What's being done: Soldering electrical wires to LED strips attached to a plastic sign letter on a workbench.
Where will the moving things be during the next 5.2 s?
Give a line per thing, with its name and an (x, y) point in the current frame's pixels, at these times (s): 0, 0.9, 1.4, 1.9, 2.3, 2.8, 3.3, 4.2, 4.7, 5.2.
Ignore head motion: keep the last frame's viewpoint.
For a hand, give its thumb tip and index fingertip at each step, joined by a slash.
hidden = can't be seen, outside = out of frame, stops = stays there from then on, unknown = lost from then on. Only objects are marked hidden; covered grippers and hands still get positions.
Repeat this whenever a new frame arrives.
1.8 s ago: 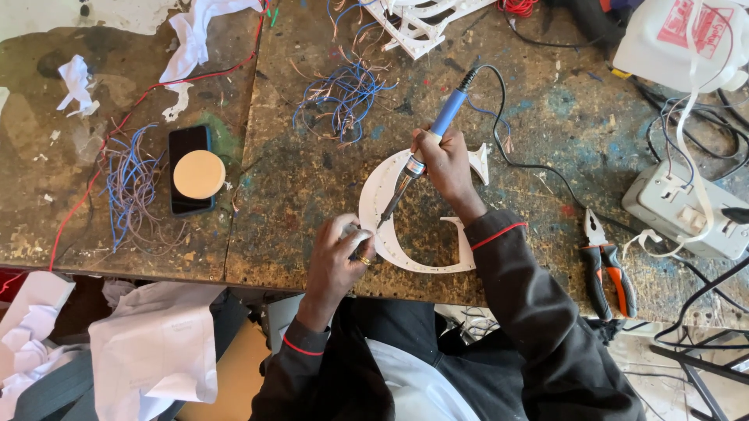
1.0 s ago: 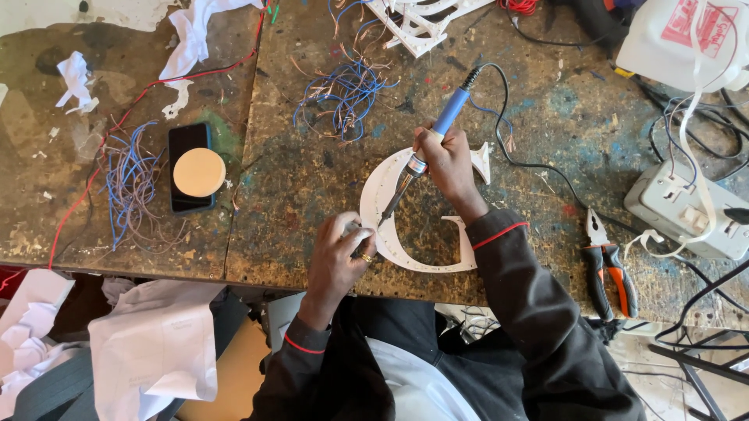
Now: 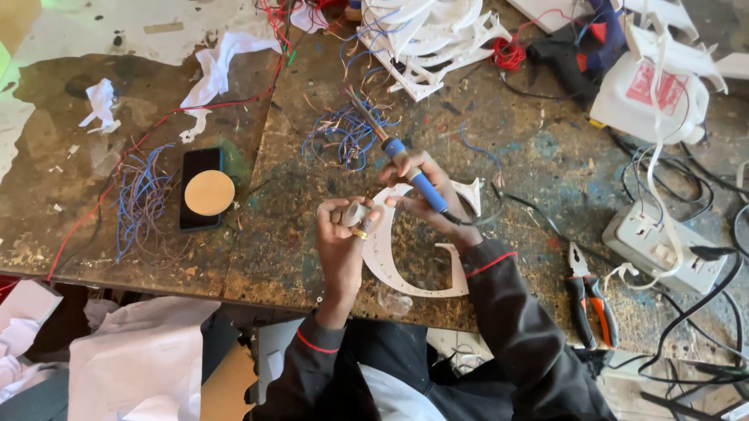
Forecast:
blue-handled soldering iron: (403, 159) (415, 156) (424, 156) (405, 161) (400, 162) (457, 150) (436, 169) (422, 174) stops
small orange and white spool of solder wire: (355, 218) (359, 208) (337, 204) (301, 212) (284, 220) stops
left hand: (378, 214)/(348, 203) (339, 206)/(344, 190) (343, 211)/(321, 204) (302, 225)/(292, 200) (383, 216)/(372, 195) (359, 242)/(350, 242) (360, 258)/(348, 258) stops
right hand: (386, 204)/(399, 173) (395, 183)/(417, 170) (408, 187)/(434, 166) (384, 190)/(407, 172) (381, 192)/(401, 174) (453, 145)/(448, 143) (426, 156)/(426, 170) (407, 167)/(411, 183) stops

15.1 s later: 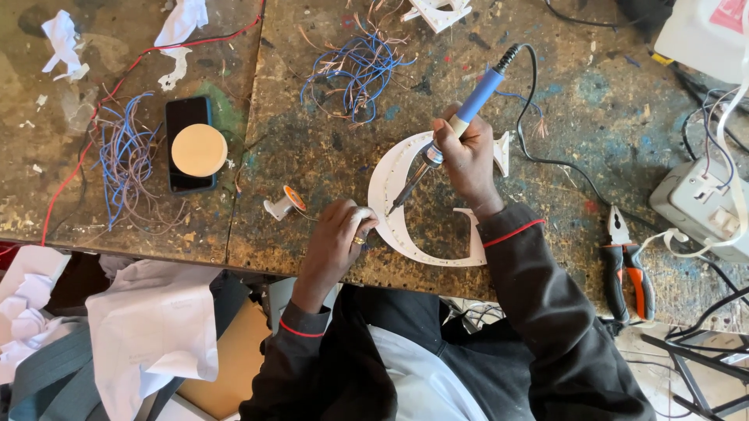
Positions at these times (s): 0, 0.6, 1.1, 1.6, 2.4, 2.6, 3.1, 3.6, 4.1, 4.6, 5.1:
blue-handled soldering iron: (453, 130) (450, 130) (461, 130) (461, 148) (453, 157) (453, 158) (453, 156) stops
left hand: (374, 226)/(370, 223) (377, 226)/(371, 222) (372, 224)/(368, 221) (363, 213)/(362, 207) (365, 212)/(364, 206) stops
right hand: (436, 118)/(436, 140) (433, 119)/(433, 140) (444, 113)/(443, 134) (438, 136)/(444, 150) (433, 149)/(442, 159) (435, 147)/(444, 158) (435, 144)/(443, 156) (442, 143)/(448, 155) stops

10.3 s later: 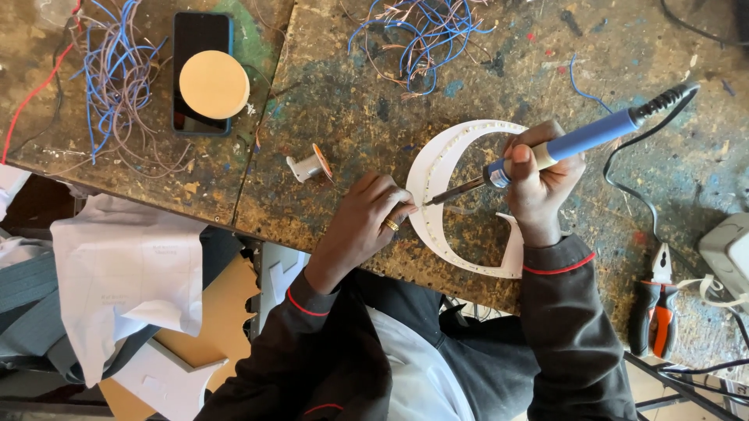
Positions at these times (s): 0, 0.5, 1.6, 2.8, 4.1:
blue-handled soldering iron: (534, 159) (572, 137) (534, 143) (560, 141) (632, 105)
small orange and white spool of solder wire: (308, 165) (308, 165) (308, 165) (308, 165) (336, 148)
left hand: (413, 210)/(410, 204) (396, 199)/(403, 197) (402, 205)/(405, 203) (395, 201)/(403, 199) (347, 153)/(324, 133)
right hand: (518, 147)/(510, 156) (576, 114)/(553, 130) (526, 124)/(508, 144) (561, 117)/(535, 136) (646, 82)/(625, 95)

